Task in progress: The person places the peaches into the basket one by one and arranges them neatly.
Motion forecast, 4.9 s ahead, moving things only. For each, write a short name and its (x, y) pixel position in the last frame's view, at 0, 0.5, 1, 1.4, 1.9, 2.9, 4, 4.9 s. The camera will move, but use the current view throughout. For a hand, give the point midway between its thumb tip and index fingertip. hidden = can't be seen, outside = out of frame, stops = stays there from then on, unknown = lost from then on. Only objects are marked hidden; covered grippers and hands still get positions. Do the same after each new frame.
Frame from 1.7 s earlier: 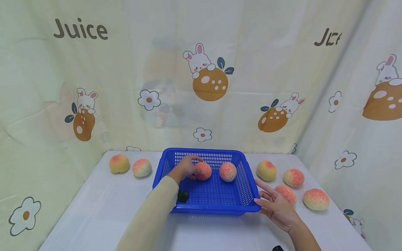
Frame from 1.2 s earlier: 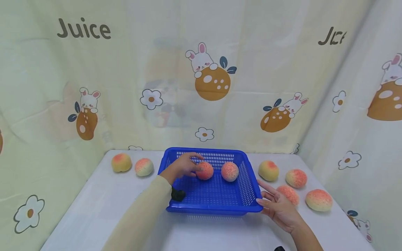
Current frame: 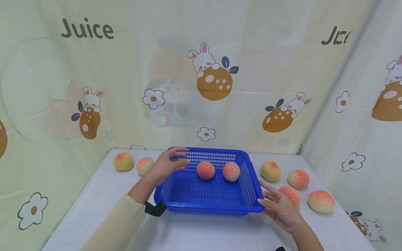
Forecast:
left hand: (195, 154) (184, 156) (165, 157) (151, 157) (133, 156) (128, 157) (133, 156) (133, 156)

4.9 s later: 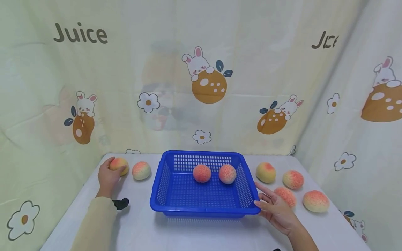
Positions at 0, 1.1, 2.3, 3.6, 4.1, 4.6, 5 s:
yellow peach with red tip: (119, 167) (119, 167) (119, 167) (133, 157) (141, 156) (150, 154) (159, 154)
left hand: (128, 161) (127, 162) (129, 159) (144, 150) (153, 148) (163, 148) (171, 147)

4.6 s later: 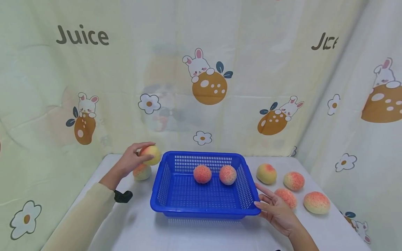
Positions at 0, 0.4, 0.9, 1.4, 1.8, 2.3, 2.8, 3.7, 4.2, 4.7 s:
yellow peach with red tip: (151, 155) (160, 154) (169, 155) (172, 157) (177, 160) (181, 165) (181, 169) (180, 172) (179, 174) (179, 175)
left hand: (163, 149) (172, 147) (181, 150) (185, 153) (190, 157) (194, 163) (194, 167) (193, 171) (192, 174) (191, 174)

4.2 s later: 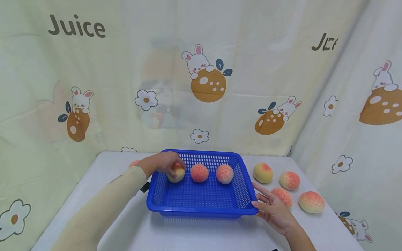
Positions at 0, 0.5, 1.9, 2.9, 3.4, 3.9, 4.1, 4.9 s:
left hand: (189, 172) (188, 173) (179, 168) (157, 165) (146, 163) stops

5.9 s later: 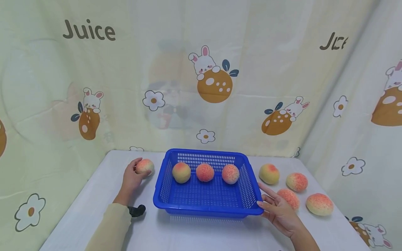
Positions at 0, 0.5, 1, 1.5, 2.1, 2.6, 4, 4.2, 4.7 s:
pale cream and pink peach: (144, 167) (145, 168) (145, 167) (144, 170) (144, 172) (146, 174) (154, 173) (158, 174) (171, 175)
left hand: (153, 163) (154, 164) (154, 164) (153, 165) (153, 167) (155, 168) (163, 168) (167, 168) (180, 170)

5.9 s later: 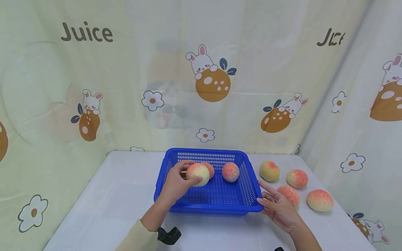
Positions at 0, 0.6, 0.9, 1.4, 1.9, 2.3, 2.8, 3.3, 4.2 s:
pale cream and pink peach: (198, 174) (212, 175) (218, 177) (229, 180) (233, 182) (232, 184) (234, 187) stops
left hand: (205, 168) (220, 168) (226, 170) (237, 173) (239, 174) (240, 177) (240, 179) (240, 180) (233, 175)

